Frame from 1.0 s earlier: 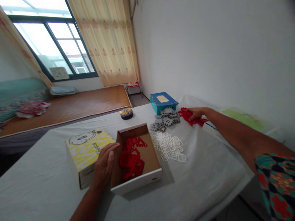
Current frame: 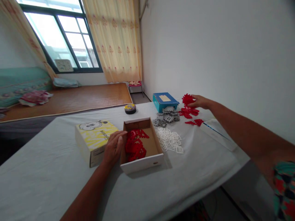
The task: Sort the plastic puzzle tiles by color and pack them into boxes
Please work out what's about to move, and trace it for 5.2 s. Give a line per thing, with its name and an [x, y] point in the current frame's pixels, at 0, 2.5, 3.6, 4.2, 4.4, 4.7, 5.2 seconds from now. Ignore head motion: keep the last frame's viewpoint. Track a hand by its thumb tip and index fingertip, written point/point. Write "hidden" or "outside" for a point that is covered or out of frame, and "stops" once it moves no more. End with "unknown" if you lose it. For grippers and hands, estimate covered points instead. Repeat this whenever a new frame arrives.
bunch of red tiles: hidden [192, 115] [193, 115] [149, 120] [142, 137] [142, 137] hidden

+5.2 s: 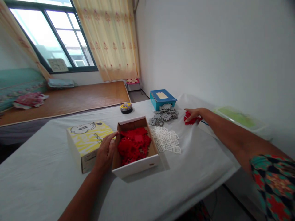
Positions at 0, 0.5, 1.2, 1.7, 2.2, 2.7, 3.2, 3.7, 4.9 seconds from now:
bunch of red tiles: [190, 117] [187, 118] [166, 116] hidden hidden hidden hidden hidden hidden
bunch of red tiles: hidden hidden [184, 125] [184, 125] [186, 121] [187, 123] [167, 119] hidden hidden
left hand: [113, 141]/[118, 134] [114, 141]/[119, 134] [114, 142]/[120, 133] [115, 142]/[120, 133] [114, 142]/[120, 133] [115, 142]/[120, 133] [115, 142]/[121, 133] [116, 142]/[121, 133] [80, 153]/[81, 151]
right hand: [187, 122]/[185, 109] [188, 123]/[185, 117] [164, 121]/[165, 114] [156, 112]/[154, 110] [184, 126]/[180, 114] [187, 127]/[183, 121] [168, 122]/[163, 117] unknown

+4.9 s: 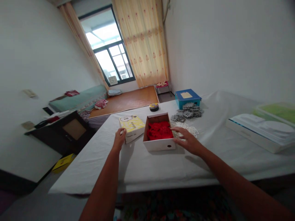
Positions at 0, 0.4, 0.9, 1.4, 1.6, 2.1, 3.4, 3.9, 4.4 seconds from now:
white cardboard box: [159, 133] [156, 128] [158, 128] [157, 128] [157, 128] [157, 128] [159, 134] [155, 137] [155, 133]
yellow cartoon box lid: [132, 127] [131, 128] [132, 125] [132, 125] [132, 125] [125, 126] [156, 126] [153, 127] [154, 124]
left hand: [127, 130]/[126, 129] [125, 131]/[123, 130] [137, 135]/[139, 126] [136, 131]/[136, 130] [141, 128]/[143, 126] [131, 130]/[134, 129] [152, 117]/[151, 115] [143, 125]/[142, 134] [140, 122]/[143, 129]
right hand: [175, 140]/[171, 131] [167, 137]/[165, 133] [169, 137]/[165, 131] [170, 137]/[166, 133] [170, 137]/[166, 133] [170, 137]/[166, 132] [169, 137]/[169, 124] [166, 131]/[165, 127] [166, 121]/[167, 117]

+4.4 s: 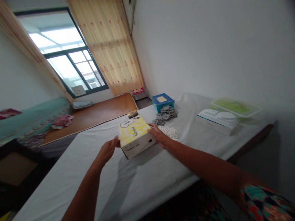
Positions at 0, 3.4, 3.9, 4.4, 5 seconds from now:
white cardboard box: [138, 145] [196, 103] stops
yellow cartoon box lid: [135, 134] [195, 98] stops
blue box lid: [162, 99] [154, 99] [155, 100] [146, 90] [123, 146]
teal shoe box: [163, 106] [158, 107] [159, 107] [151, 99] [135, 162]
left hand: [119, 136]/[123, 144] [137, 147]/[140, 146] [137, 147]/[141, 147] [128, 142]/[130, 139] [104, 143]/[107, 145]
right hand: [147, 129]/[148, 125] [163, 99]/[164, 99] [165, 103]/[166, 102] [161, 93]/[164, 96] [147, 142]/[147, 144]

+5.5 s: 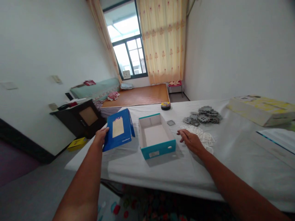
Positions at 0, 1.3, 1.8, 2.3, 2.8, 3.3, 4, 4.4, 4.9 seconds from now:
bunch of gray tiles: [208, 112] [207, 111] [214, 110] [201, 96] [162, 133] stops
bunch of gray tiles: hidden hidden hidden hidden hidden hidden [192, 120] [192, 118] [196, 113]
left hand: [111, 126]/[109, 128] [148, 121]/[148, 118] stops
right hand: [181, 134]/[178, 132] [204, 113]/[209, 107] [212, 112]/[216, 109] [199, 102]/[201, 98] [168, 121]/[164, 111] [183, 132]/[178, 129] [191, 114]/[193, 106] [187, 120]/[188, 114] [193, 113]/[196, 107]

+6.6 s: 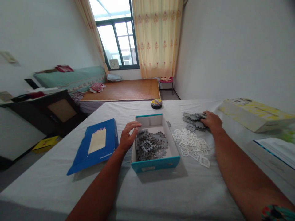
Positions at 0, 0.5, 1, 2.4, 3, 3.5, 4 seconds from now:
bunch of gray tiles: [199, 118] [182, 108] [153, 144] hidden hidden hidden hidden
bunch of gray tiles: hidden hidden [203, 118] [199, 116] [153, 139] hidden hidden
right hand: [201, 119]/[204, 114] [176, 109]/[177, 105] [166, 119]/[166, 107] [197, 117]/[196, 111] [166, 128]/[160, 112] [197, 128]/[195, 114] [194, 125]/[195, 115]

